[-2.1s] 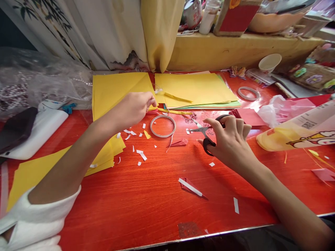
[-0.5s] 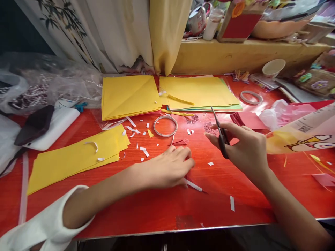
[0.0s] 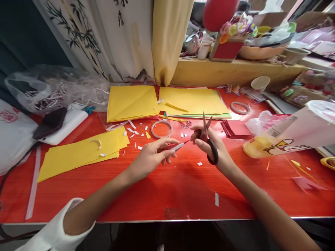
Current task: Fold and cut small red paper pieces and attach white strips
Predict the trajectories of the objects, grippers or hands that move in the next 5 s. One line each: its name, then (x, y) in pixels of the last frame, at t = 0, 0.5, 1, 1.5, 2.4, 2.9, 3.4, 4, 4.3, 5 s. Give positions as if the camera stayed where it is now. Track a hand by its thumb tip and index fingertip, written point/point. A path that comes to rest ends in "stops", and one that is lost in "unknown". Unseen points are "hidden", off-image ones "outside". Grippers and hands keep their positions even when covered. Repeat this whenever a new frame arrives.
black-handled scissors: (208, 136) (190, 157) (185, 162) (186, 160) (187, 159) (187, 158) (189, 156) (188, 156) (188, 156) (191, 153)
folded red paper piece with white strip: (178, 146) (162, 137) (159, 137) (163, 143) (164, 141) (167, 146) (165, 146) (168, 141) (166, 134) (169, 146)
left hand: (177, 152)/(181, 145) (162, 140)/(163, 138) (158, 138)/(157, 137) (162, 143)/(159, 146) (161, 139)/(160, 142) (156, 138)/(168, 141) (160, 145)/(164, 143) (162, 145)/(167, 141) (157, 141)/(164, 134) (166, 148)/(165, 144)
right hand: (194, 140)/(192, 131) (179, 166)/(177, 159) (173, 172)/(174, 167) (173, 171)/(174, 165) (174, 168)/(176, 163) (177, 166)/(178, 157) (176, 163)/(175, 141) (175, 161)/(175, 158) (176, 162)/(176, 160) (177, 159)/(178, 157)

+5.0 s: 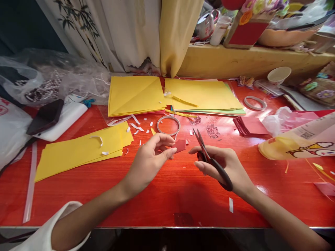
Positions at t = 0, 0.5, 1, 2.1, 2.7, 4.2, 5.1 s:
black-handled scissors: (207, 155) (201, 162) (201, 162) (200, 163) (199, 163) (197, 150) (210, 153)
folded red paper piece with white strip: (179, 146) (178, 150) (177, 150) (175, 153) (175, 153) (170, 148) (179, 158)
left hand: (178, 149)/(176, 144) (177, 148)/(173, 149) (176, 149)/(170, 149) (176, 148)/(170, 149) (177, 148)/(170, 150) (158, 147)/(174, 141) (174, 153)/(179, 148)
right hand: (192, 162)/(190, 158) (186, 173)/(189, 170) (187, 175)/(189, 171) (187, 173)/(195, 175) (187, 172)/(200, 176) (190, 164)/(189, 138) (191, 159)/(194, 147)

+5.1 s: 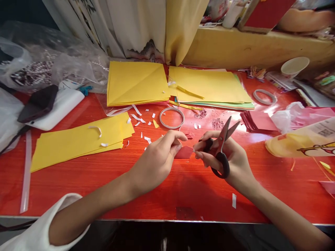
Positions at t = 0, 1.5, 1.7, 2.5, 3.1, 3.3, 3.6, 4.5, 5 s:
black-handled scissors: (220, 149) (204, 155) (198, 145) (199, 143) (199, 145) (201, 150) (203, 157) (196, 148) (196, 147)
folded red paper piece with white strip: (184, 153) (177, 162) stops
left hand: (179, 147)/(185, 142) (163, 132)/(157, 137) (162, 134)/(163, 133) (177, 144)/(180, 145) (177, 146)/(180, 147) (179, 151)/(182, 152) (181, 156)/(182, 158) (147, 125)/(148, 125) (149, 126)/(149, 124)
right hand: (197, 154)/(202, 141) (194, 158)/(193, 141) (199, 149)/(195, 128) (205, 148)/(199, 122) (206, 148)/(201, 123) (207, 149)/(201, 130) (200, 157)/(201, 139) (200, 151)/(196, 131) (200, 151)/(195, 131)

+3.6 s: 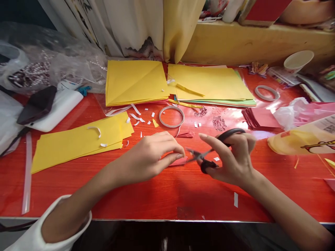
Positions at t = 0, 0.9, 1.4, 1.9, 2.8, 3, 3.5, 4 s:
black-handled scissors: (203, 156) (196, 147) (196, 146) (196, 146) (193, 144) (195, 144) (201, 142) (220, 137)
left hand: (180, 155)/(182, 158) (146, 124)/(148, 124) (149, 125)/(148, 123) (150, 129)/(151, 122) (145, 124)/(151, 116) (143, 129)/(149, 127) (151, 124)/(150, 122) (183, 160)/(178, 156)
right hand: (201, 156)/(201, 137) (201, 150)/(196, 130) (200, 149)/(195, 130) (200, 149)/(192, 130) (199, 148)/(191, 130) (199, 148)/(192, 129) (201, 144)/(199, 135) (205, 144)/(208, 134)

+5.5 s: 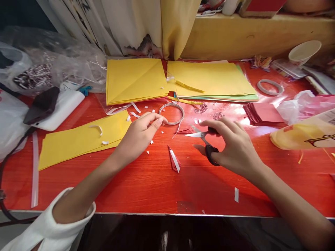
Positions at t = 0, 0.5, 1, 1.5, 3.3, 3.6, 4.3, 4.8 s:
black-handled scissors: (205, 137) (194, 143) (193, 145) (192, 146) (220, 120) (220, 120) (219, 124) (220, 124)
thin white tape roll: (172, 114) (172, 114) (172, 114) (172, 114) (172, 114) (172, 114) (170, 114) (180, 119)
left hand: (163, 121)/(168, 124) (176, 129)/(177, 137) (182, 142)/(181, 143) (180, 143)/(182, 144) (174, 139)/(176, 125) (174, 138)/(182, 127) (167, 124)/(166, 126) (177, 140)/(176, 141)
right hand: (200, 143)/(202, 129) (206, 143)/(196, 127) (205, 143)/(196, 127) (204, 145)/(195, 128) (220, 132)/(220, 115) (221, 130)/(225, 111) (220, 135)/(228, 119) (195, 144)/(189, 140)

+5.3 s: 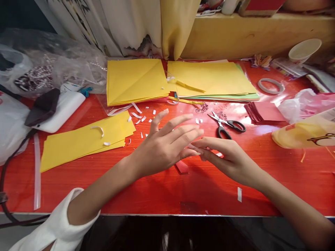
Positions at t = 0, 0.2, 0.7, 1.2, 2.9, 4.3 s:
black-handled scissors: (224, 124) (224, 124) (222, 124) hidden (202, 144) (205, 142)
thin white tape roll: (176, 126) (172, 129) (164, 137) (165, 139) (168, 142) hidden
white tape strip: hidden hidden (184, 121) (183, 112) (186, 112) (157, 77)
left hand: (196, 153)/(202, 136) (189, 147)/(189, 142) (171, 122)/(174, 126) (171, 126)/(177, 121) (174, 131)/(180, 118) (170, 123)/(162, 96)
right hand: (198, 151)/(188, 151) (197, 152)/(185, 148) (221, 130)/(223, 123) unknown

